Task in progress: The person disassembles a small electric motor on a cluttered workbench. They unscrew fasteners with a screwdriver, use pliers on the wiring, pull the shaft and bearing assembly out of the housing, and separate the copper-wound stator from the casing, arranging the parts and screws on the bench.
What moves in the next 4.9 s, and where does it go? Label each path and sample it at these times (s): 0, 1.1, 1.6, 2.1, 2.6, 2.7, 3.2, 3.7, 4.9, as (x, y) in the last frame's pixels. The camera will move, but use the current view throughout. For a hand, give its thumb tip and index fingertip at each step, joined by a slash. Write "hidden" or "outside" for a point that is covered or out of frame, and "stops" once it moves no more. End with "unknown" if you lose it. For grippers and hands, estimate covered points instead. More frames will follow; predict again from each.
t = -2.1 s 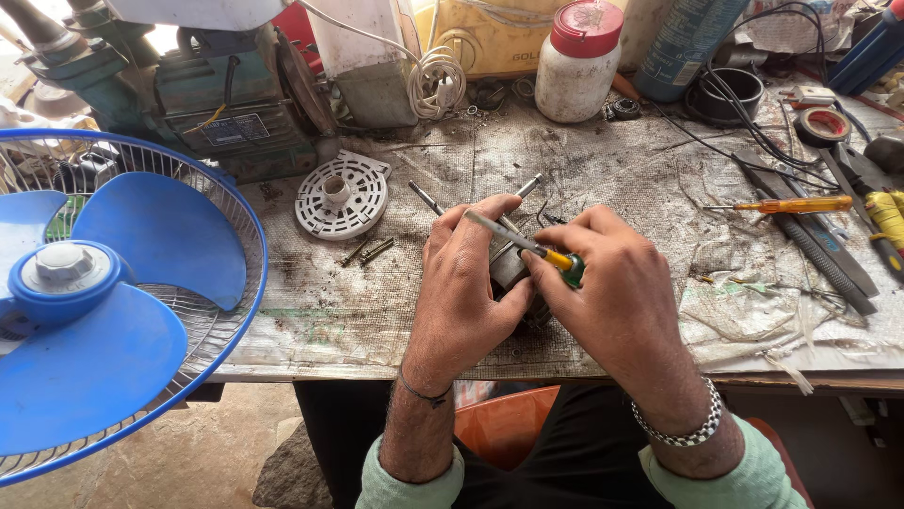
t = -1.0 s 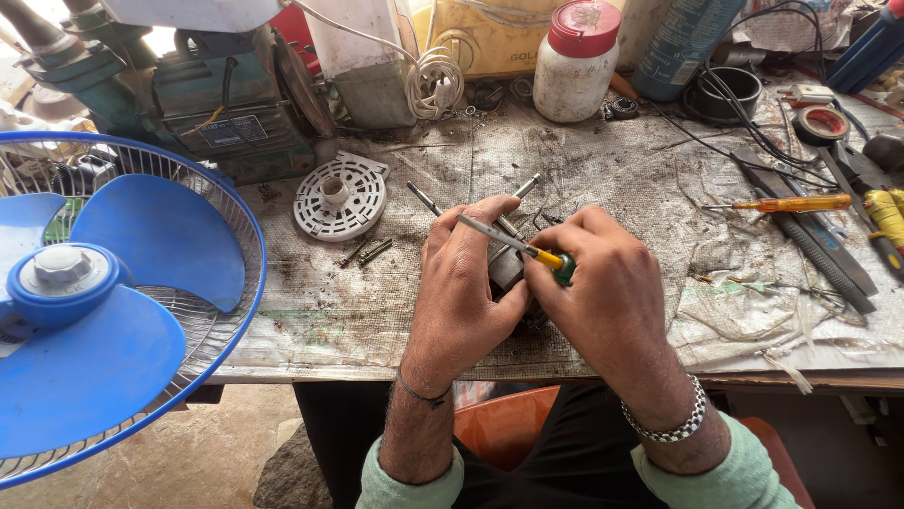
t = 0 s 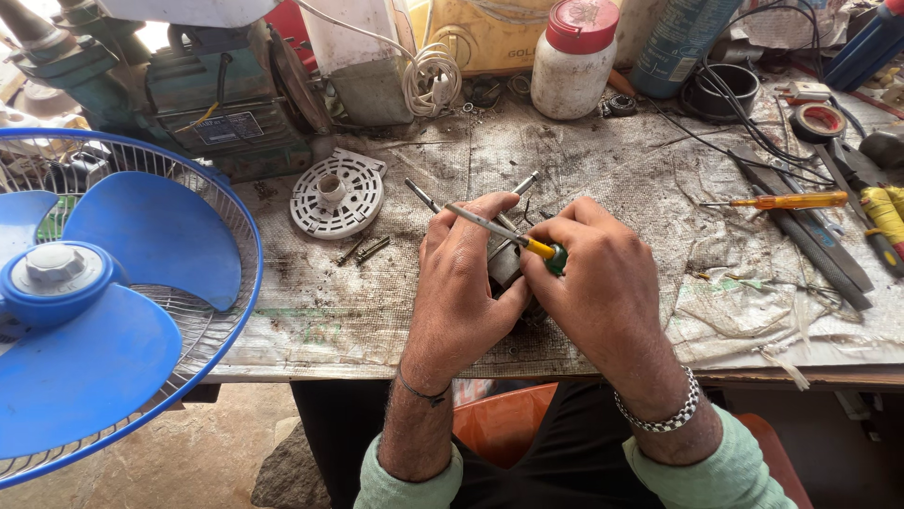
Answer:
green-handled screwdriver: (535, 246) (548, 253) (547, 259) (554, 254) (563, 252) (560, 256) (565, 256) (559, 251) (543, 235)
right hand: (523, 255)/(533, 234) (526, 260)/(542, 240) (533, 266)/(540, 244) (532, 258)/(544, 237) (531, 257)/(545, 237) (532, 257)/(546, 238) (538, 254)/(550, 248) (537, 247)/(547, 232) (531, 242)/(542, 230)

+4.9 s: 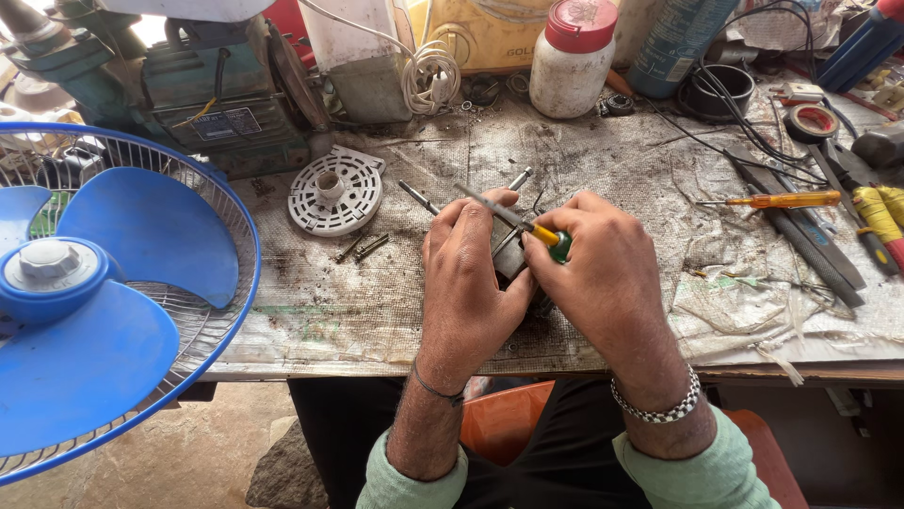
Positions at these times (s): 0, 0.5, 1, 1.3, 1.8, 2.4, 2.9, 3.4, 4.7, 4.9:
green-handled screwdriver: (541, 233) (543, 239) (541, 237) (540, 240) (547, 236) (547, 245) (560, 237) (567, 246) (582, 239) (579, 244)
left hand: (534, 265)/(510, 198) (536, 268)/(510, 197) (532, 267)/(510, 197) (533, 268)/(511, 197) (535, 266)/(511, 198) (535, 272)/(511, 198) (535, 270)/(510, 199) (534, 271)/(508, 197) (540, 276)/(517, 198) (543, 288)/(532, 226)
right hand: (529, 240)/(540, 228) (527, 247)/(538, 232) (529, 247)/(540, 230) (531, 248)/(541, 232) (530, 245)/(543, 227) (537, 251)/(545, 234) (533, 248)/(550, 229) (536, 249)/(554, 233) (539, 255)/(551, 235) (547, 253)/(551, 237)

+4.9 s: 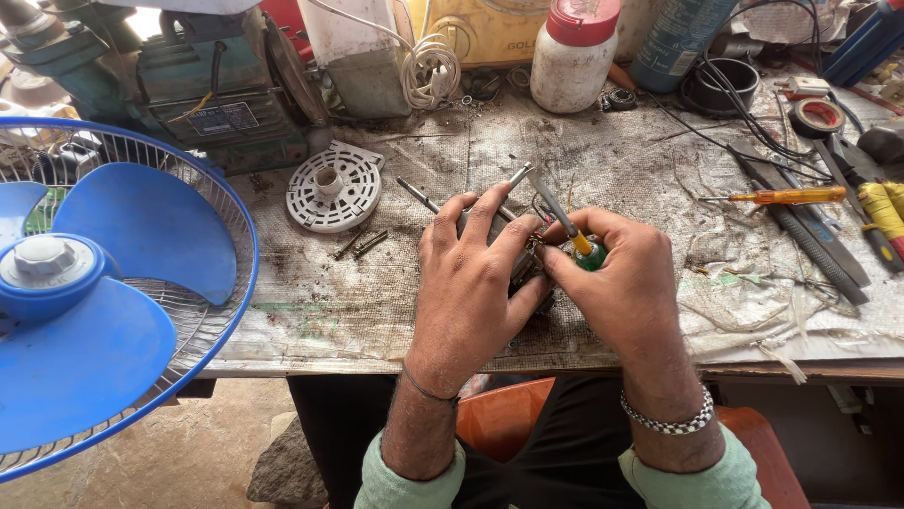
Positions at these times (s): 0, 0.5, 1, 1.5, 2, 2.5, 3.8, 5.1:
green-handled screwdriver: (579, 240) (578, 242) (575, 244) (571, 250) (566, 251) (572, 249) (569, 250) (566, 255)
right hand: (547, 249)/(551, 233) (542, 245)/(551, 218) (541, 248)/(555, 219) (542, 247)/(558, 220) (543, 241)/(565, 220) (540, 251)/(560, 224) (544, 252)/(559, 228) (540, 255)/(552, 240)

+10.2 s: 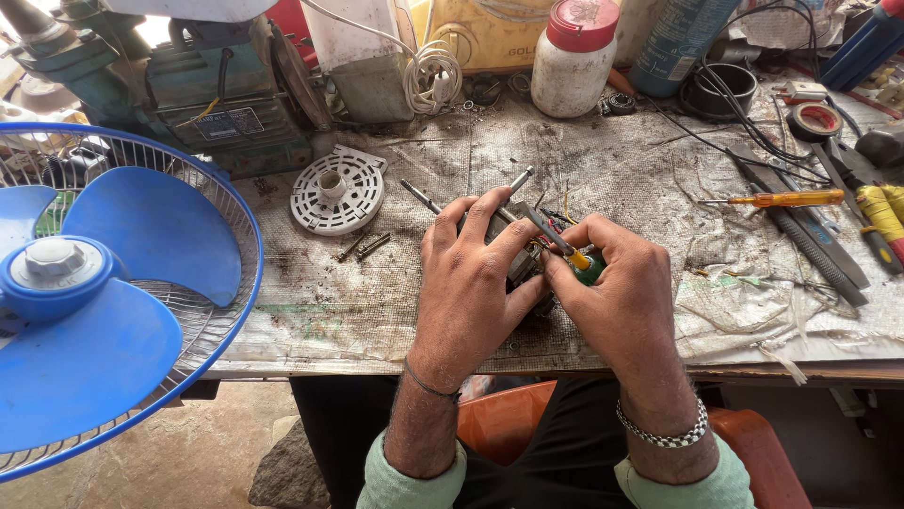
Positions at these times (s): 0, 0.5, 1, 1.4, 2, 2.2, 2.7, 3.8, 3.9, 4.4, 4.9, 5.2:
green-handled screwdriver: (578, 259) (577, 258) (579, 258) (556, 244) (626, 241) (633, 240) (672, 235) (667, 222) (661, 233) (665, 235) stops
small electric fan motor: (513, 256) (515, 255) (513, 254) (513, 254) (502, 249) (490, 246) (496, 256) (503, 253) (503, 249) (494, 246) (504, 254) (503, 259)
left hand: (547, 279)/(538, 229) (548, 277)/(538, 233) (539, 275)/(532, 234) (537, 271)/(519, 198) (586, 285)/(554, 226) (587, 273)/(578, 230) (430, 240)/(431, 216) (556, 264)/(453, 191) (565, 262)/(462, 194) (497, 279)/(495, 211) (464, 252)/(445, 203) (564, 324)/(522, 228)
right hand: (550, 255)/(561, 249) (559, 252)/(567, 246) (549, 257)/(560, 243) (533, 239)/(543, 230) (570, 250)/(566, 237) (583, 257)/(572, 248) (634, 251)/(651, 215) (677, 249)/(680, 212) (678, 243)/(682, 209) (596, 264)/(604, 182) (565, 371)/(540, 341) (617, 280)/(614, 258)

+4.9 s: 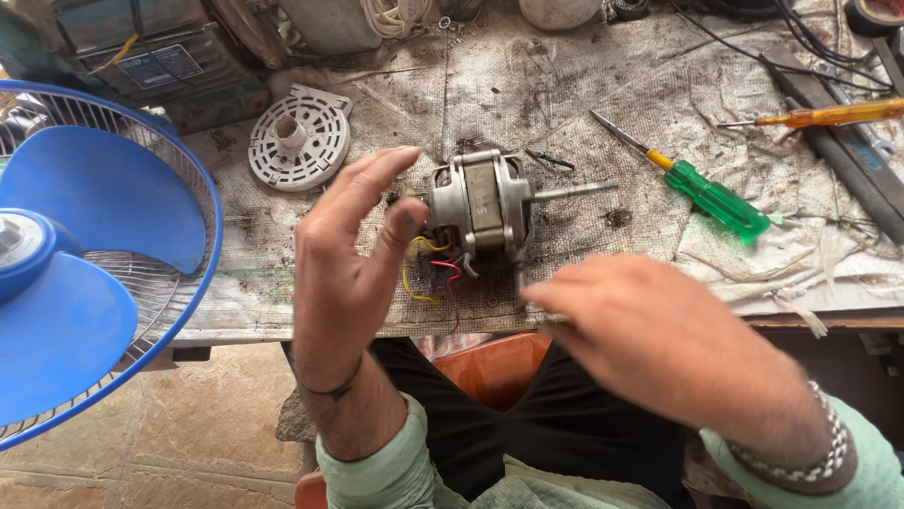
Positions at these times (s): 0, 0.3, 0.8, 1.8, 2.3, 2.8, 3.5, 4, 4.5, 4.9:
narrow dark metal file: (836, 156) (836, 156) (836, 156) (836, 156) (836, 156) (836, 156) (833, 172) (832, 157) outside (685, 134)
left hand: (429, 206)/(411, 148) (547, 280)/(501, 173) (518, 246)/(512, 160) (522, 211)/(536, 188) (514, 197)/(511, 192) (525, 209)/(522, 200) (521, 206)/(520, 189) (522, 202)/(520, 179) (524, 206)/(520, 187) (527, 194)/(526, 189)
right hand: (552, 326)/(528, 294) (613, 226)/(612, 200) (602, 208)/(612, 198) (886, 135)/outside (808, 202)/(868, 162) (819, 201)/(879, 162) (843, 218)/(864, 191) (827, 203)/(866, 209) outside (680, 171)/(695, 167)

